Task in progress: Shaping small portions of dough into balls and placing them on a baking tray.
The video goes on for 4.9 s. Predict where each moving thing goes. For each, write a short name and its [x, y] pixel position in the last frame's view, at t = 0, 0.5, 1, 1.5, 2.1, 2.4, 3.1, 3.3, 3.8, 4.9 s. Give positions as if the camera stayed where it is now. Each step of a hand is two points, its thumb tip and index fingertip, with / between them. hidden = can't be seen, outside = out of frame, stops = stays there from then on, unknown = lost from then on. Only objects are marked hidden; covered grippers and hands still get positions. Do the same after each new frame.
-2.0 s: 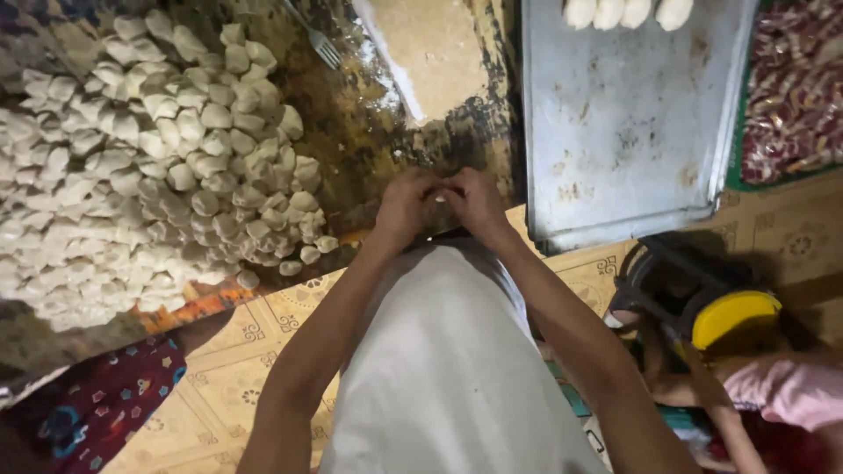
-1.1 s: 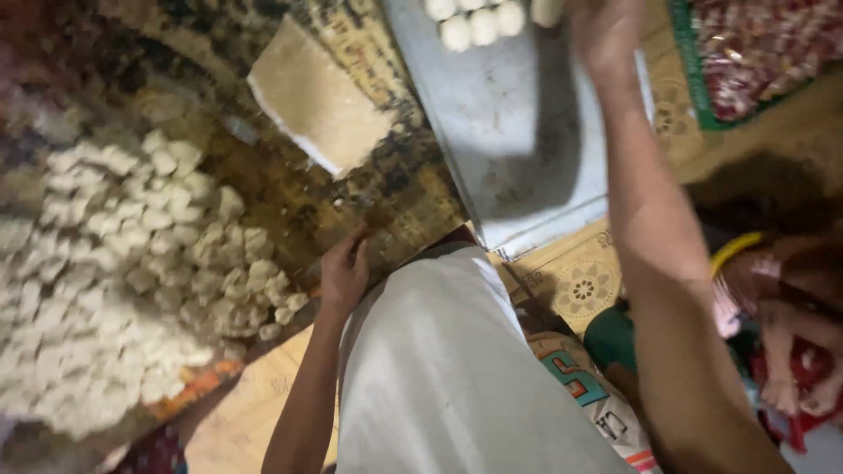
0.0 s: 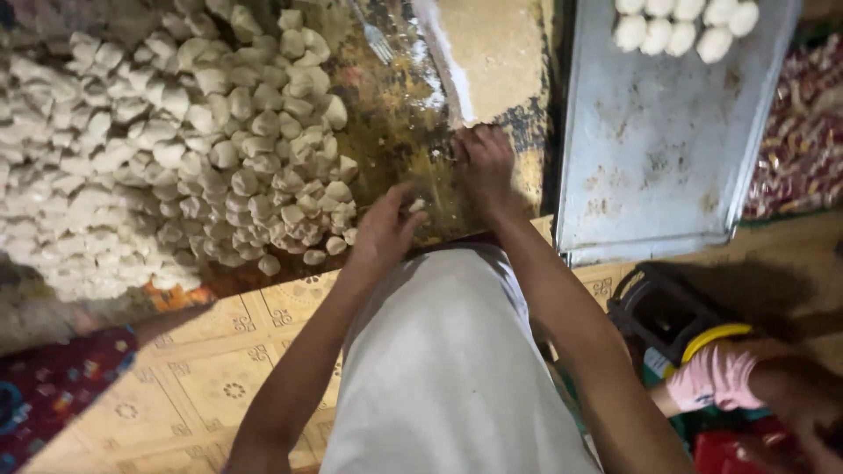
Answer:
small dough ball: [415, 207] [425, 173] [467, 170] [455, 185] [470, 187] [477, 188] [584, 128] [624, 106] [752, 34] [752, 34]
left hand: [428, 216]/[413, 200] [425, 186]/[424, 177] [465, 183]/[458, 165] [448, 196]/[448, 179] [468, 213]/[476, 172] [458, 185]/[465, 154] [451, 184]/[460, 166] [433, 183]/[440, 167] [368, 172]/[367, 164] [455, 178]/[454, 174]
right hand: [452, 139]/[457, 136] [444, 171]/[443, 165] [468, 180]/[467, 165] [461, 189]/[459, 182] [472, 195]/[473, 187] [474, 195]/[479, 185] [707, 61]/[743, 41] [732, 90]/[738, 68] [500, 155]/[503, 151] [482, 172]/[487, 161]

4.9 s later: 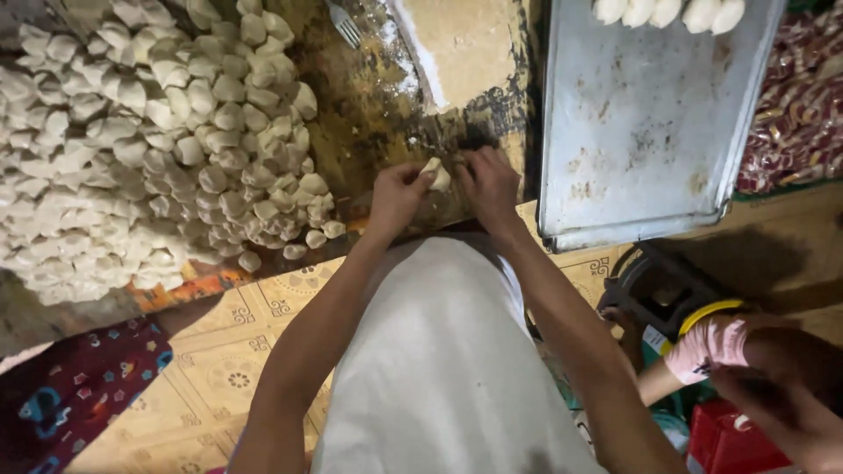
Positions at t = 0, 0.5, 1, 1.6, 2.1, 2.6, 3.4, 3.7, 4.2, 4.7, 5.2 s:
small dough ball: [436, 174] [429, 160] [429, 166] [441, 182] [443, 190] hidden hidden outside stops
small dough ball: hidden hidden hidden hidden hidden hidden [382, 138] [416, 192] [400, 168] [411, 149] [414, 152]
left hand: [431, 176]/[430, 171] [427, 167]/[420, 154] [424, 170]/[422, 156] [440, 181]/[446, 167] [433, 162]/[435, 134] [423, 169]/[430, 151] [384, 146]/[376, 145] [422, 205]/[414, 181] [403, 178]/[399, 169] [407, 161]/[408, 155] [410, 155]/[406, 143]
right hand: [458, 168]/[462, 156] [450, 168]/[446, 137] [436, 183]/[428, 155] [450, 185]/[450, 173] [443, 195]/[446, 179] unknown

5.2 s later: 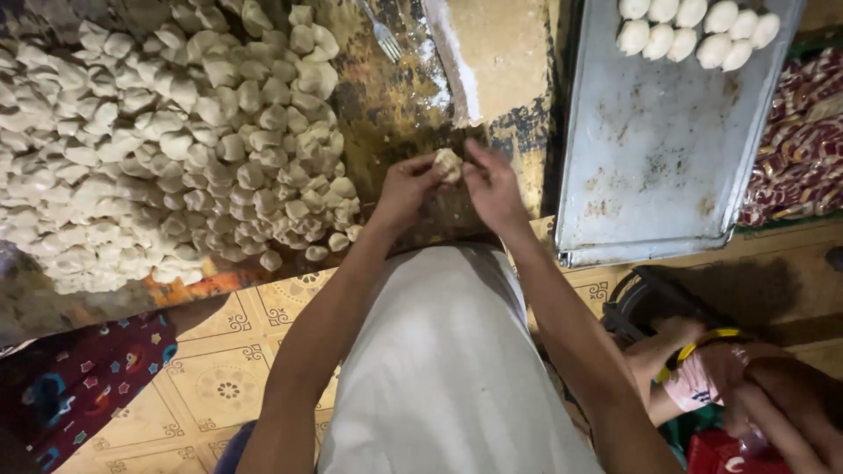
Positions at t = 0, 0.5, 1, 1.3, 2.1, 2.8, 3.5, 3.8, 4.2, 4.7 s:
tan block of filling: [493, 55] [493, 55] [493, 55] [493, 55] [493, 55] [493, 55] [499, 30] [484, 63] [425, 41] [432, 34]
small dough ball: [448, 165] [441, 173] [457, 186] hidden hidden [798, 35] stops
left hand: [444, 167]/[439, 156] [440, 176]/[440, 160] [453, 186]/[459, 177] [479, 206]/[484, 173] [477, 189]/[485, 167] [442, 49]/[412, 13] [489, 3]/outside [480, 28]/outside [422, 8]/outside [403, 24]/outside
right hand: [466, 169]/[464, 145] [452, 179]/[451, 158] [464, 191]/[463, 182] [474, 190]/[471, 183] [775, 92]/[796, 81] [573, 34]/[561, 16] [559, 11]/outside [543, 56]/[525, 45] [494, 20]/[487, 6] [484, 115]/[501, 73]

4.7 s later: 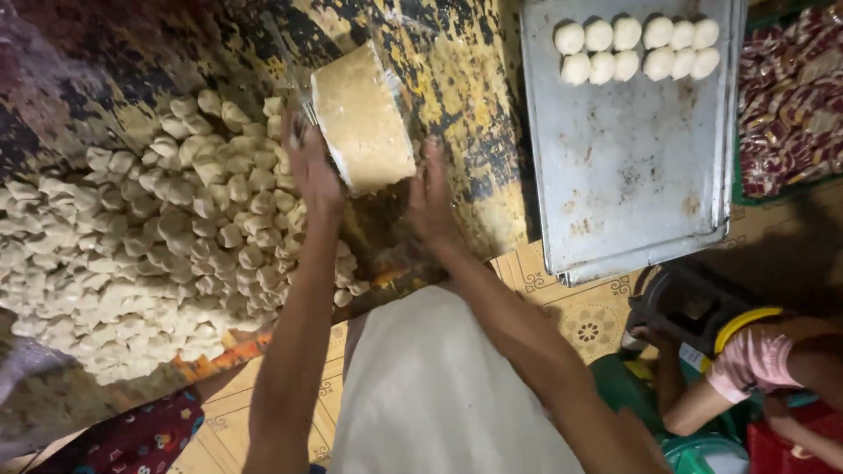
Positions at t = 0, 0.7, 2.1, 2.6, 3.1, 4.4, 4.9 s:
tan block of filling: [362, 118] [356, 135] [401, 92] stops
small dough ball: hidden hidden hidden [399, 213] [403, 211] [428, 207] [446, 204]
left hand: [317, 133]/[295, 106] [440, 242]/[440, 245] [291, 166]/[284, 166] [407, 228]/[396, 198] [403, 221]/[402, 209] [429, 213]/[427, 201] [460, 240]/[459, 197]
right hand: [422, 182]/[429, 142] [416, 189]/[424, 148] [655, 151]/[637, 141] [444, 134]/[452, 136] [427, 152]/[433, 152] [437, 214]/[435, 201] [460, 207]/[458, 202]

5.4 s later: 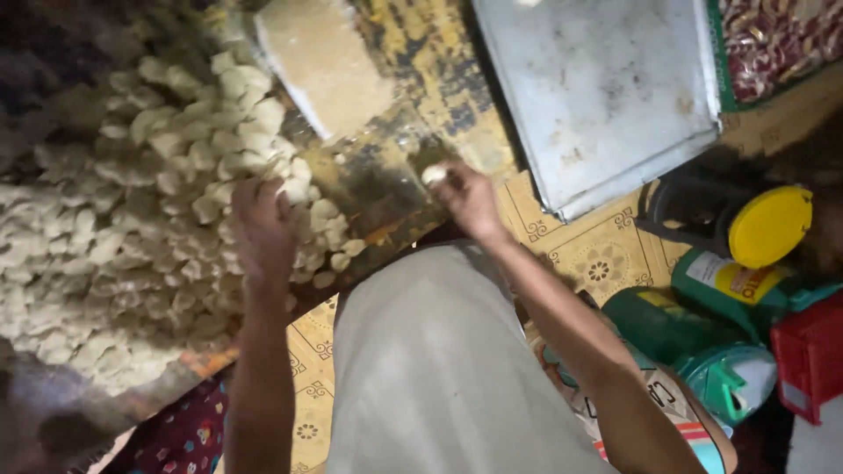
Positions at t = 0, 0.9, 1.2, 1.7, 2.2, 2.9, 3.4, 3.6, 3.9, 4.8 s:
small dough ball: [435, 174] [557, 63] stops
small dough ball: [292, 192] [423, 222] [382, 206] [372, 189] [409, 158] [394, 177] [424, 191] [436, 193] [423, 200] [563, 88]
left hand: [288, 195]/[284, 182] [426, 226]/[421, 214] [389, 211]/[384, 195] [383, 188]/[376, 182] [410, 161]/[405, 151] [399, 185]/[394, 171] [430, 189]/[435, 177] [438, 215]/[433, 171] [310, 185]/[309, 168] [409, 227]/[404, 212]
right hand: [433, 185]/[437, 170] [419, 102]/[421, 67] [402, 117]/[408, 115] [403, 142]/[405, 145] [437, 166]/[422, 158] [411, 184]/[406, 178] [432, 189]/[429, 181] [441, 184]/[439, 174] [429, 203]/[431, 186] [453, 138]/[451, 131]

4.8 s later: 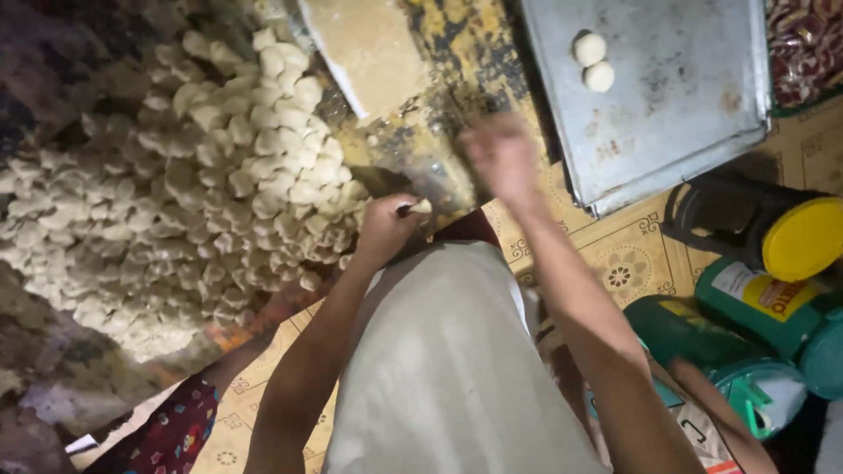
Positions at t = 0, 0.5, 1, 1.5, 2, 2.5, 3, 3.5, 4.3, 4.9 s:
small dough ball: [420, 207] [399, 174] [431, 147] [434, 172] [427, 188] [447, 176] [601, 83] [623, 57] stops
small dough ball: hidden hidden hidden hidden hidden hidden [293, 104] [420, 202] [395, 172] [439, 153]
left hand: [425, 221]/[421, 205] [395, 182]/[391, 171] [430, 166]/[421, 145] [433, 176]/[429, 159] [422, 188]/[425, 180] [374, 136]/[376, 124] [301, 113]/[289, 111] [417, 211]/[423, 194] [404, 177]/[398, 169] [440, 160]/[434, 143]
right hand: [478, 136]/[477, 128] [419, 147]/[419, 138] [435, 158]/[433, 143] [440, 180]/[437, 168] [431, 188]/[432, 181] [441, 182]/[444, 158] [595, 102]/[603, 93] [539, 110]/[546, 91] [420, 122]/[424, 113] [451, 153]/[444, 137]

